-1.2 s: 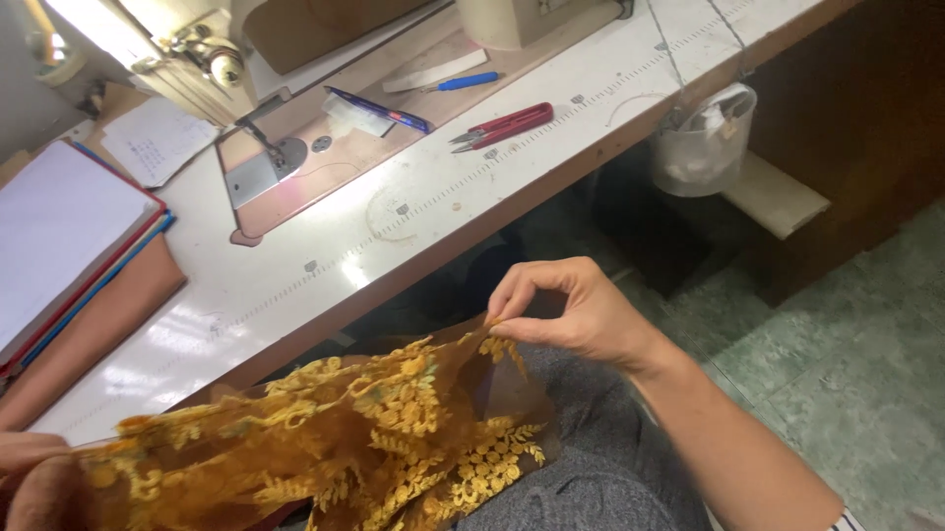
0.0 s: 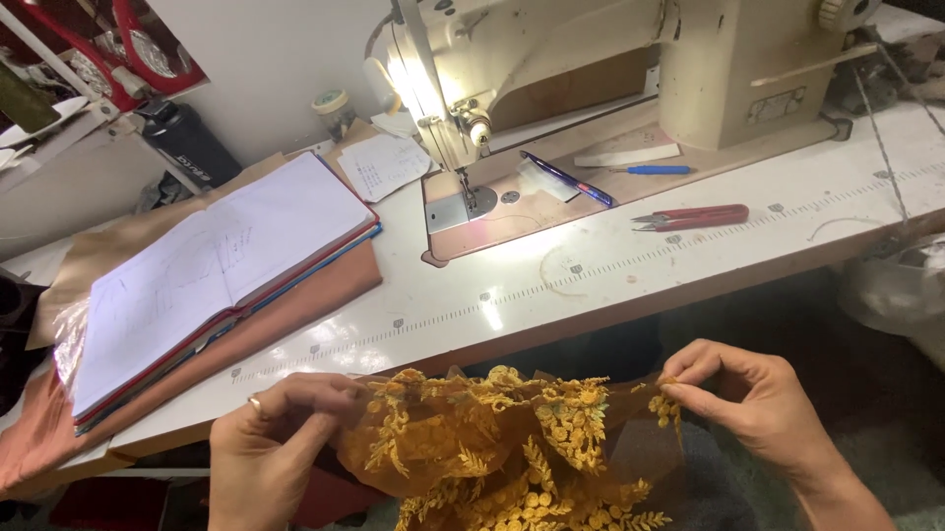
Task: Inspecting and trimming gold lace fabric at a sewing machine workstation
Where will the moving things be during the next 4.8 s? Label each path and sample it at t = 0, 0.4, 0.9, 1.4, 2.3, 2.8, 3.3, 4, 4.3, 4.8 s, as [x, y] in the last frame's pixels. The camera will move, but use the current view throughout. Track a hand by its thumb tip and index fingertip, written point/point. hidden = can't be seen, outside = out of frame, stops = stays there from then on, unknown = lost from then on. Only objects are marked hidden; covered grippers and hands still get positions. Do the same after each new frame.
gold embroidered lace fabric: [509, 450] [512, 440] [513, 435] [511, 428] [522, 401] [524, 408] [525, 428] [518, 433] [518, 440] [515, 442]
left hand: [341, 403]/[350, 416] [372, 395]/[350, 368] [373, 392]/[356, 378] [376, 390]/[367, 377] [368, 379]/[370, 362] [369, 376]/[370, 362] [378, 381]/[375, 374] [378, 378]/[382, 374] [384, 383]/[383, 378] [387, 385]/[390, 379]
right hand: [668, 393]/[678, 400] [672, 388]/[679, 396] [670, 387]/[685, 394] [672, 373]/[682, 380] [689, 297]/[706, 308] [691, 295]/[711, 309] [691, 308]/[707, 314] stops

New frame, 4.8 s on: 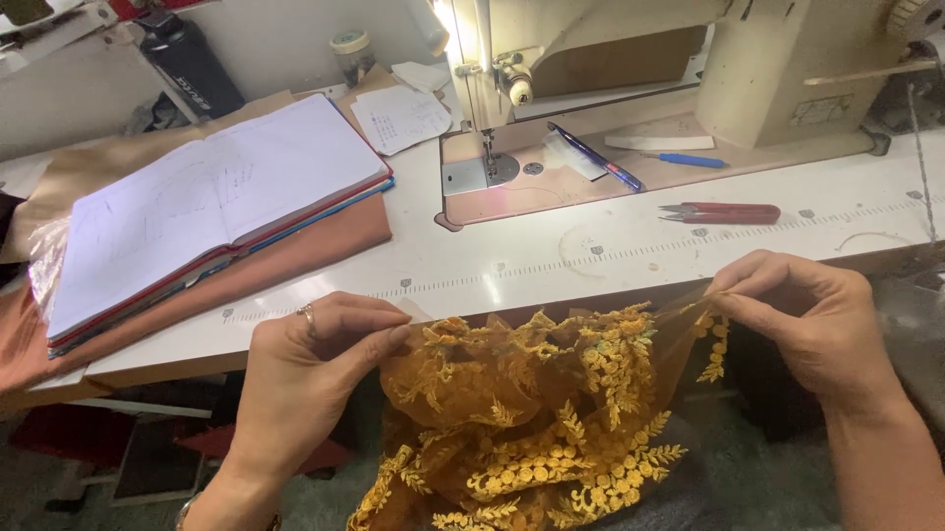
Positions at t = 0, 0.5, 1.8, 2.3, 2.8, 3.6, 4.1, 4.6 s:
left hand: [406, 336]/[409, 330] [398, 334]/[406, 325] [392, 331]/[402, 315] [400, 333]/[402, 322] [404, 326]/[409, 319] [408, 324]/[413, 306] [410, 323]/[412, 308] [406, 341]/[411, 324]

